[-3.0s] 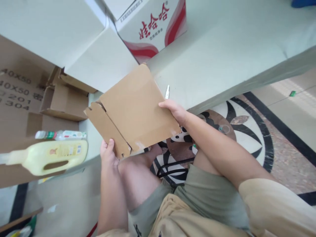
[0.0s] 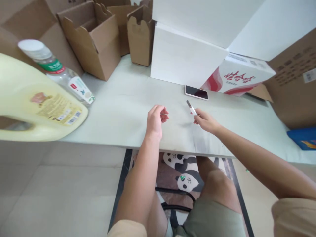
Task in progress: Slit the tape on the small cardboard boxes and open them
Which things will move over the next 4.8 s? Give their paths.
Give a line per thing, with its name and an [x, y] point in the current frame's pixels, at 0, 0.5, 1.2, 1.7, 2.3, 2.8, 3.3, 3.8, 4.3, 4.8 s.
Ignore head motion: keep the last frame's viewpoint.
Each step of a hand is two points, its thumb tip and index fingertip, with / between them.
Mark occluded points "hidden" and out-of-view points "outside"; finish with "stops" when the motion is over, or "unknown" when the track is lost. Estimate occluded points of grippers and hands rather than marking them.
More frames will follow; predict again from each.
small brown cardboard box: [93, 43] [93, 43] [170, 106] [212, 121] [210, 122] [190, 116] [193, 93] [218, 108] [221, 108] [206, 119]
white utility knife: [192, 110] [100, 41] [228, 107] [241, 122] [254, 136] [230, 139] [240, 142] [239, 136] [252, 143] [240, 147]
left hand: [164, 107]/[165, 111] [144, 104]/[147, 108] [117, 105]/[123, 104] [188, 106]/[185, 111] [177, 108]/[186, 103] [168, 104]/[175, 101] [175, 104]/[176, 103] [193, 111]/[187, 120] [199, 123]/[191, 134] [190, 111]/[188, 101]
right hand: [194, 118]/[190, 116] [107, 57]/[97, 34] [202, 108]/[198, 102] unknown

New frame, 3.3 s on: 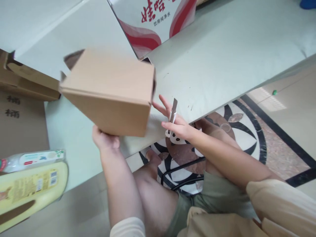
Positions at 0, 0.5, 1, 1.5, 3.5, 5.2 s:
small brown cardboard box: [111, 91] [141, 89] [145, 87] [136, 117] [150, 109] [147, 111]
white utility knife: [172, 118] [175, 108] [172, 119] [152, 140] [149, 150] [178, 104]
left hand: [100, 119]/[104, 116] [122, 111]/[134, 118] [139, 117]/[149, 126] [101, 125]/[100, 112] [100, 127]/[109, 112] [94, 122]/[107, 113]
right hand: [160, 125]/[151, 98] [163, 114]/[155, 95] [161, 113]/[144, 111] [144, 138]/[133, 144] [147, 147]/[131, 139] [175, 106]/[171, 96]

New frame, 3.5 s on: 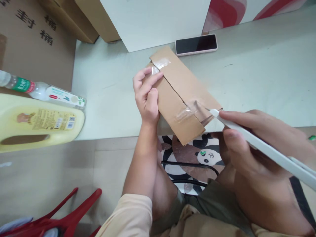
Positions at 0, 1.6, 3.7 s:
small brown cardboard box: [180, 95] [180, 96] [190, 82]
white utility knife: [257, 144] [232, 102] [224, 97]
left hand: [154, 88]/[161, 77] [151, 79]/[160, 76] [153, 87]/[151, 90]
right hand: [219, 135]/[217, 117] [229, 103]/[229, 90] [209, 112]/[235, 88]

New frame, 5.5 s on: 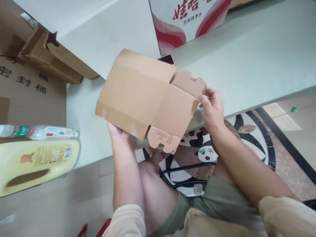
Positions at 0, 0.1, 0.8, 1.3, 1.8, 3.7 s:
small brown cardboard box: [148, 99] [154, 99] outside outside stops
small brown cardboard box: [72, 59] [72, 59] [72, 59] [72, 59] [72, 59] [169, 121]
white utility knife: [186, 100] [186, 100] [186, 100] [186, 100] [182, 106] [193, 141]
left hand: [110, 105]/[119, 106] [112, 106]/[122, 105] [108, 107]/[116, 108] [109, 104]/[117, 106] [91, 117]/[104, 117] [93, 124]/[106, 107]
right hand: [200, 96]/[199, 91] [194, 101]/[188, 99] outside [223, 73]/[221, 79] [184, 108]/[189, 102] [178, 116]/[174, 108]

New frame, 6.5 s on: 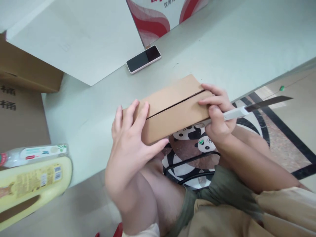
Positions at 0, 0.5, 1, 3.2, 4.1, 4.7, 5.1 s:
small brown cardboard box: [170, 111] [151, 93] [161, 69] [161, 96] [163, 94] stops
white utility knife: [239, 113] [216, 103] [240, 124] hidden [209, 123] [211, 120] [225, 131]
right hand: [212, 107]/[195, 104] [202, 99]/[193, 86] [206, 128]/[186, 101] unknown

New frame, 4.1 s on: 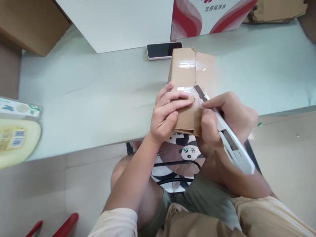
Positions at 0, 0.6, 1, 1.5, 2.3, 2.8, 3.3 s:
small brown cardboard box: [193, 89] [193, 90] [193, 90] [193, 85] [150, 86] [166, 81] [172, 78]
white utility knife: [226, 132] [227, 129] [242, 143] [246, 139] [193, 94] [207, 84] [207, 84]
left hand: [177, 114]/[195, 104] [178, 113]/[194, 104] [177, 112]/[194, 104] [182, 136]/[180, 90] [117, 95]/[113, 92] [125, 94]/[124, 90] unknown
right hand: [205, 110]/[200, 111] [205, 110]/[199, 112] [212, 118]/[206, 123] [222, 119]/[212, 124] [195, 104]/[191, 89] [181, 111]/[180, 92] [186, 106]/[185, 98]

